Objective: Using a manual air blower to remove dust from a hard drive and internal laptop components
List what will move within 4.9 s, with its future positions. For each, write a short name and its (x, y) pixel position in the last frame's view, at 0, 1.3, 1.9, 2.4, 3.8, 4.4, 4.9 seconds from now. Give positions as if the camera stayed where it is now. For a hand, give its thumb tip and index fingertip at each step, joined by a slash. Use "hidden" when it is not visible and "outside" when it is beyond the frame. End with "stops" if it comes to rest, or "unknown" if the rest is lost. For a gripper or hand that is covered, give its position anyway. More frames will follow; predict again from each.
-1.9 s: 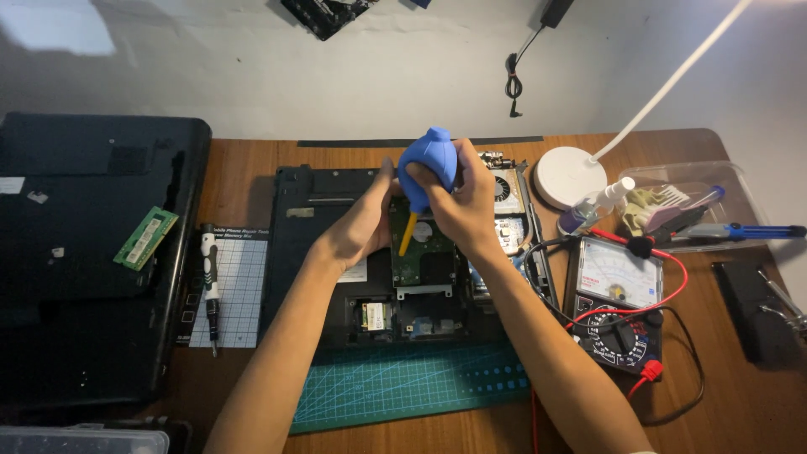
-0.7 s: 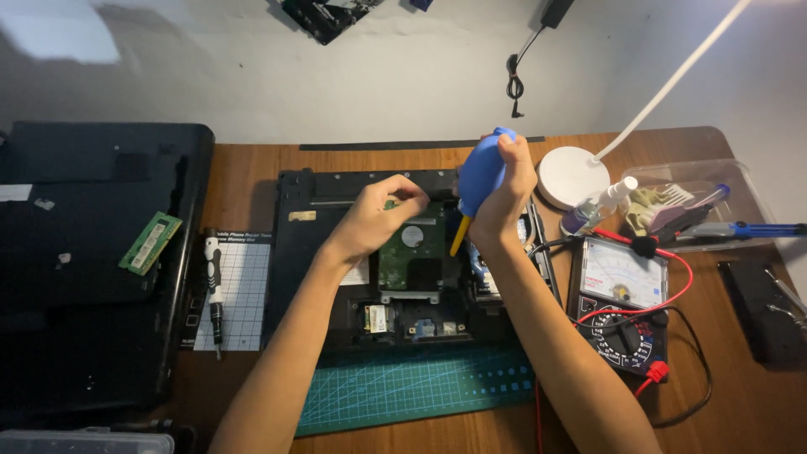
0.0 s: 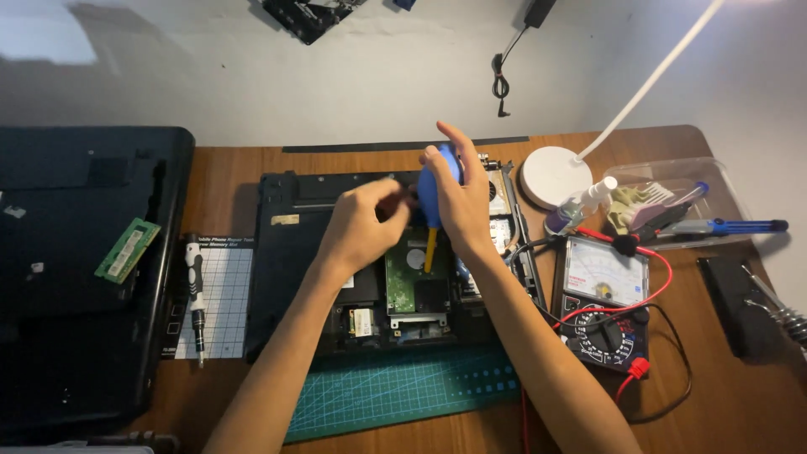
blue air blower with yellow nozzle: (436, 189) (482, 179) (492, 179) (488, 181) (448, 192) (442, 188) (425, 160)
hard drive with green circuit board in metal caddy: (417, 274) (415, 265) (414, 259) (415, 258) stops
left hand: (413, 204)/(410, 211) (418, 222)/(417, 212) (406, 211)/(416, 209) (415, 207)/(420, 211) (383, 171)/(420, 203) (427, 215)/(432, 188) (401, 183)/(417, 186)
right hand: (430, 148)/(442, 126) (466, 137)/(484, 150) (500, 133)/(511, 149) (493, 134)/(502, 152) (432, 157)/(455, 155) (457, 166)/(466, 148) (405, 175)/(444, 107)

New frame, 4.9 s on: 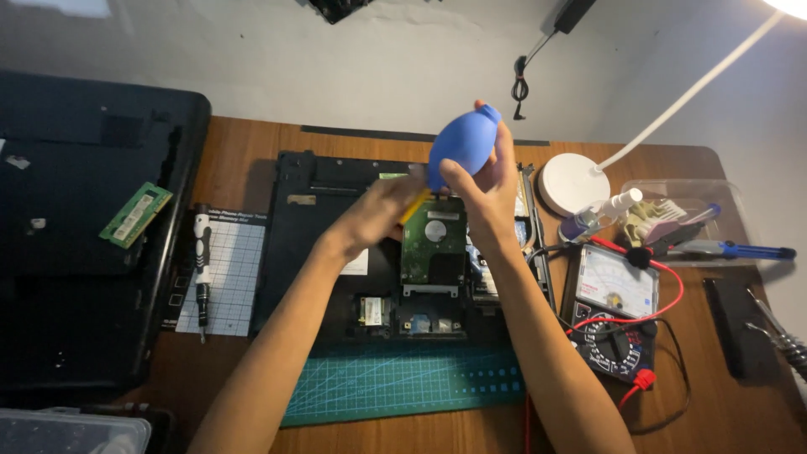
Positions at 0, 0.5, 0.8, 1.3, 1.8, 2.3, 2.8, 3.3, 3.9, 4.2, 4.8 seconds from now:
blue air blower with yellow nozzle: (459, 151) (465, 145) (467, 145) (476, 151) (466, 157) (474, 160) (478, 154) (461, 158) (457, 158) (493, 158) (492, 182)
left hand: (432, 173)/(442, 179) (411, 155)/(440, 191) (411, 154)/(438, 182) (423, 164)/(445, 186) (435, 174)/(444, 193) (436, 166)/(446, 217) (436, 168)/(448, 211) (435, 167)/(439, 194) (388, 147)/(444, 195) (367, 135)/(448, 190) (377, 146)/(449, 191)
right hand: (439, 164)/(484, 100) (465, 154)/(469, 132) (462, 155)/(472, 136) (446, 152)/(475, 144) (440, 155)/(477, 136) (458, 153)/(489, 139) (458, 148)/(492, 127) (447, 154)/(476, 129) (453, 152)/(468, 129) (528, 130)/(514, 111) (511, 155)/(511, 140)

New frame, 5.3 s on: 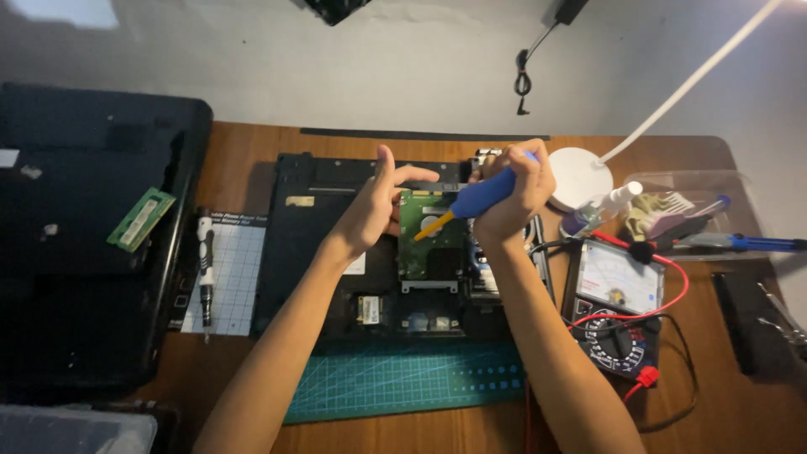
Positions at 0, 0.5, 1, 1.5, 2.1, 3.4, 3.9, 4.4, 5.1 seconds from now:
blue air blower with yellow nozzle: (485, 192) (459, 196) (449, 193) (421, 176) (389, 150) (383, 146) (366, 171) (349, 171) (358, 181)
hard drive with green circuit board in metal caddy: (431, 240) (430, 244) (428, 243) (425, 239) (411, 221) (421, 227) (434, 234) (431, 233) (427, 231)
left hand: (378, 151)/(434, 181) (439, 162)/(453, 170) (453, 196)/(457, 195) (447, 187)/(440, 194) (401, 147)/(396, 135) (401, 160)/(371, 122) (385, 165)/(372, 129) (387, 145)/(361, 165) (400, 162)/(372, 190)
right hand: (516, 146)/(513, 166) (471, 146)/(463, 163) (469, 142)/(443, 154) (484, 139)/(440, 154) (420, 161)/(427, 202) (475, 135)/(431, 178) (483, 137)/(430, 192) (465, 138)/(422, 196) (473, 139)/(418, 193)

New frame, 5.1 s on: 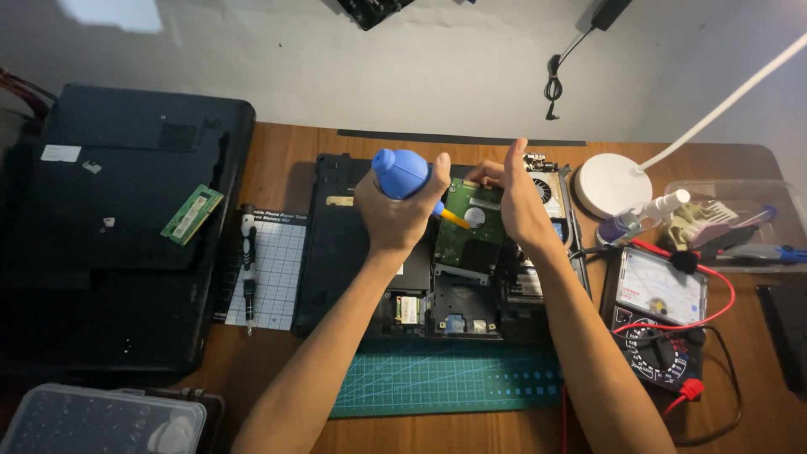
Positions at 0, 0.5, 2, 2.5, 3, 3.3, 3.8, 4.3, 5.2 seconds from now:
blue air blower with yellow nozzle: (406, 179) (436, 183) (405, 191) (409, 195) (404, 183) (406, 193) (416, 198) (420, 187) (420, 185)
hard drive with green circuit board in metal caddy: (470, 231) (478, 235) (471, 246) (470, 247) (478, 244) (475, 245) (472, 245) (465, 243) (466, 250)
left hand: (448, 161)/(419, 188) (467, 165)/(448, 152) (412, 142)/(402, 167) (419, 152)/(414, 172) (398, 141)/(398, 157) (413, 150)/(399, 171) (424, 158)/(415, 178) (419, 138)/(430, 162) (420, 141)/(422, 168)
right hand: (525, 140)/(461, 193) (524, 139)/(486, 194) (490, 145)/(466, 203) (489, 146)/(463, 202) (489, 145)/(469, 201) (479, 151)/(468, 204) (464, 163)/(471, 200) (452, 176)/(463, 201) (443, 182)/(452, 206)

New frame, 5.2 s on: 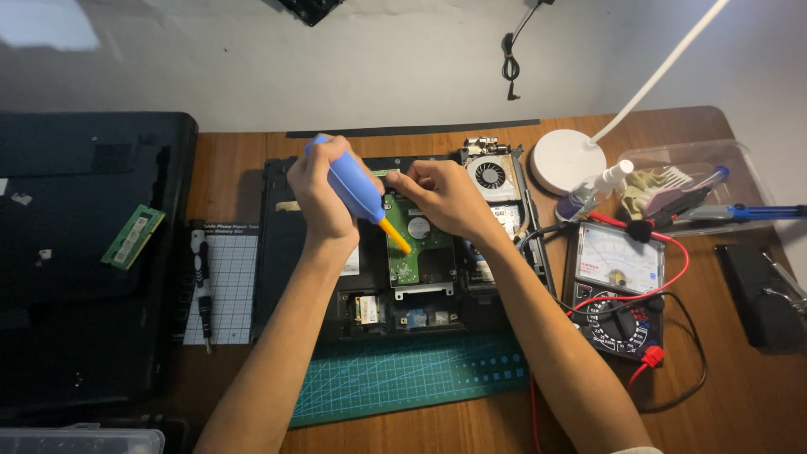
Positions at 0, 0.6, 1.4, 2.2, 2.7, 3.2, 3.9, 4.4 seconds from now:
blue air blower with yellow nozzle: (353, 184) (321, 180) (307, 186) (332, 194) (343, 199) (338, 198) (330, 181) (342, 190)
hard drive with green circuit board in metal caddy: (420, 243) (418, 244) (420, 247) (407, 243) (387, 246) (389, 245) (412, 241) (421, 237)
left hand: (346, 139)/(353, 166) (293, 147)/(304, 165) (277, 151)/(282, 174) (315, 156)/(323, 179) (335, 164)/(339, 187) (328, 166)/(327, 187) (311, 142)/(333, 151) (325, 147)/(331, 174)
right hand: (388, 177)/(403, 200) (394, 176)/(410, 212) (400, 173)/(410, 213) (406, 154)/(403, 203) (403, 150)/(382, 196) (395, 156)/(379, 194) (395, 164)/(398, 199) (411, 166)/(425, 189)

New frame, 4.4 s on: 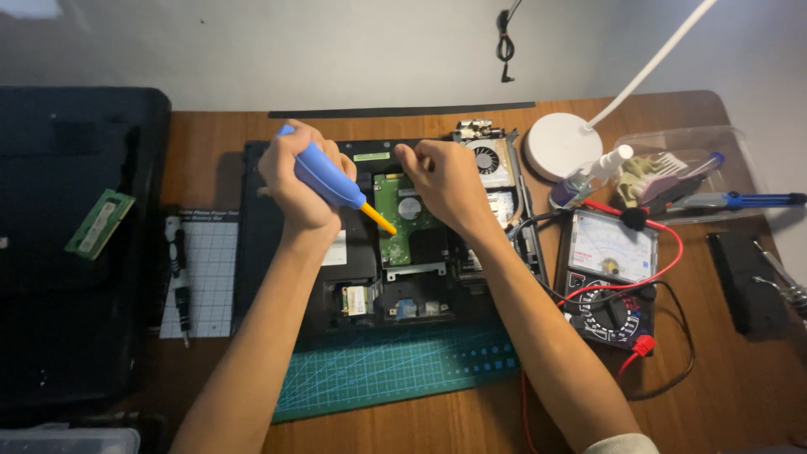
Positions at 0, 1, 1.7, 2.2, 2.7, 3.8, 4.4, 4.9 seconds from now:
blue air blower with yellow nozzle: (327, 174) (341, 183) (353, 183) (347, 183) (355, 185) (337, 193) (329, 186) (329, 182)
left hand: (307, 127)/(314, 157) (317, 136)/(354, 155) (337, 135)/(367, 153) (330, 135)/(344, 154) (352, 134)/(346, 156) (323, 153)/(316, 181) (303, 147)/(318, 166) (311, 142)/(332, 158)
right hand: (401, 149)/(416, 174) (398, 152)/(412, 187) (394, 156)/(408, 184) (392, 157)/(413, 192) (391, 153)/(414, 188) (383, 154)/(401, 188) (388, 152)/(407, 199) (378, 158)/(402, 204)

